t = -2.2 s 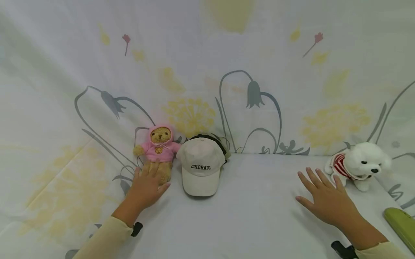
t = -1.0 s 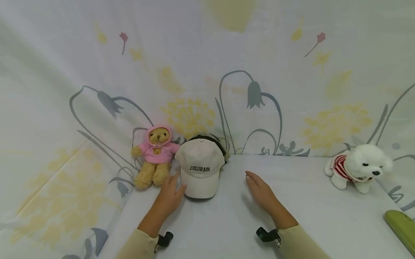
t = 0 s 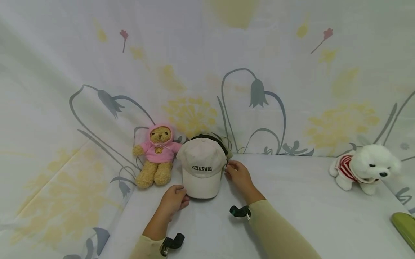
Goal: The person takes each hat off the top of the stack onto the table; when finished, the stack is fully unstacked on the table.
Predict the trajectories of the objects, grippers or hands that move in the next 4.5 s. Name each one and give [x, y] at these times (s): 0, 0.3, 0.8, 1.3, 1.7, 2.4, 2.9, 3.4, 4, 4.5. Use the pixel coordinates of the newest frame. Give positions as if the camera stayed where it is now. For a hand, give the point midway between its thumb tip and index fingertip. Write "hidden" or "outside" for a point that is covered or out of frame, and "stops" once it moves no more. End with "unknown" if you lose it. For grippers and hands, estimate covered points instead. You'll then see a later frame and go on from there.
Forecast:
cream COLORADO baseball cap: [202, 168] [202, 168] [201, 167] [203, 168] [210, 170] [232, 175] [251, 173] [253, 172] [257, 169] [259, 170]
left hand: [186, 187] [187, 188] [188, 189] [190, 190] [196, 193] [218, 198] [234, 195] [238, 194] [242, 192] [245, 192]
right hand: [229, 163] [227, 162] [226, 161] [228, 160] [237, 162] [259, 166] [278, 168] [278, 169] [281, 166] [282, 168]

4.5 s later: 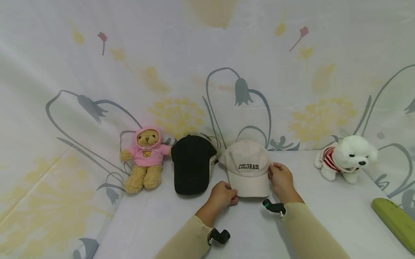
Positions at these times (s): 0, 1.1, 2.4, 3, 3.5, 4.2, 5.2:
black baseball cap: [192, 164] [192, 164] [192, 164] [190, 165] [190, 164] [190, 165] [212, 177]
left hand: [235, 189] [228, 190] [174, 184] [178, 188] [178, 188] [180, 190] [201, 204]
right hand: [271, 163] [270, 166] [219, 153] [216, 150] [216, 154] [216, 154] [240, 163]

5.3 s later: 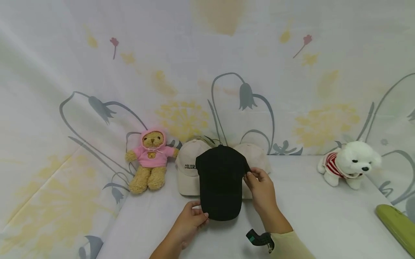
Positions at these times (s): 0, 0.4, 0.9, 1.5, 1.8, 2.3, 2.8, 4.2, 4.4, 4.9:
black baseball cap: [221, 181] [239, 195] [265, 204] [290, 190] [296, 182] [296, 175] [297, 175] [295, 172] stops
left hand: [207, 208] [225, 221] [248, 230] [273, 215] [280, 206] [285, 199] [286, 196] [256, 215] [238, 211] [202, 199]
right hand: [249, 171] [268, 184] [295, 194] [322, 183] [326, 177] [325, 170] [324, 172] [304, 173] [284, 170] [240, 163]

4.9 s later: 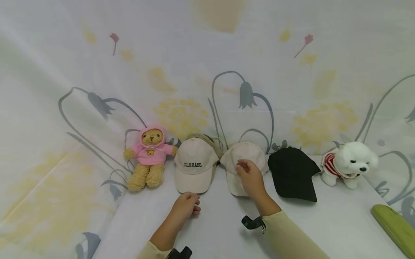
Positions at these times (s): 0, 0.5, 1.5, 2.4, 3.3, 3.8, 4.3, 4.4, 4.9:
cream COLORADO baseball cap: [194, 165] [194, 165] [194, 164] [196, 165] [224, 176] [248, 193] [271, 210] [276, 214] [299, 225]
left hand: [200, 197] [174, 190] [178, 187] [184, 188] [211, 200] [233, 218] [254, 235] [258, 238] [280, 255]
right hand: [238, 162] [222, 156] [217, 158] [220, 158] [253, 167] [278, 183] [301, 200] [306, 204] [330, 217]

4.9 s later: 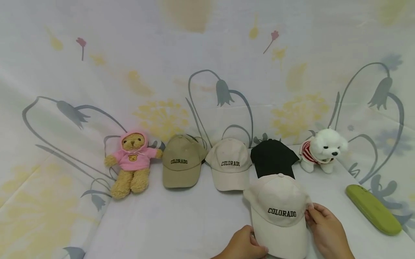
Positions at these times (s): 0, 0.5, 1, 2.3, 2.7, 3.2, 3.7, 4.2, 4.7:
cream COLORADO baseball cap: [279, 214] [291, 216] [293, 211] [298, 205] [299, 205] [297, 204] [295, 199] stops
left hand: [264, 243] [275, 243] [279, 238] [281, 229] [282, 228] [280, 231] [250, 226] [202, 203] [171, 189]
right hand: [308, 202] [317, 204] [317, 198] [321, 193] [323, 193] [329, 194] [304, 176] [242, 175] [218, 160]

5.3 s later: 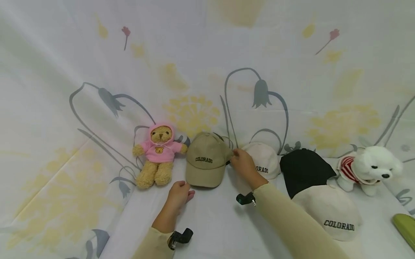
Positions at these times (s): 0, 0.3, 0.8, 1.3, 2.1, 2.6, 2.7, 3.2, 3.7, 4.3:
khaki COLORADO baseball cap: [206, 160] [206, 160] [206, 160] [206, 161] [215, 170] [229, 183] [232, 186] [244, 201] [255, 216] [264, 218]
left hand: [188, 183] [189, 182] [192, 182] [192, 183] [199, 191] [211, 205] [214, 208] [226, 226] [238, 245] [247, 246]
right hand: [233, 153] [231, 151] [230, 152] [231, 153] [243, 161] [259, 173] [261, 176] [275, 190] [287, 199] [294, 204]

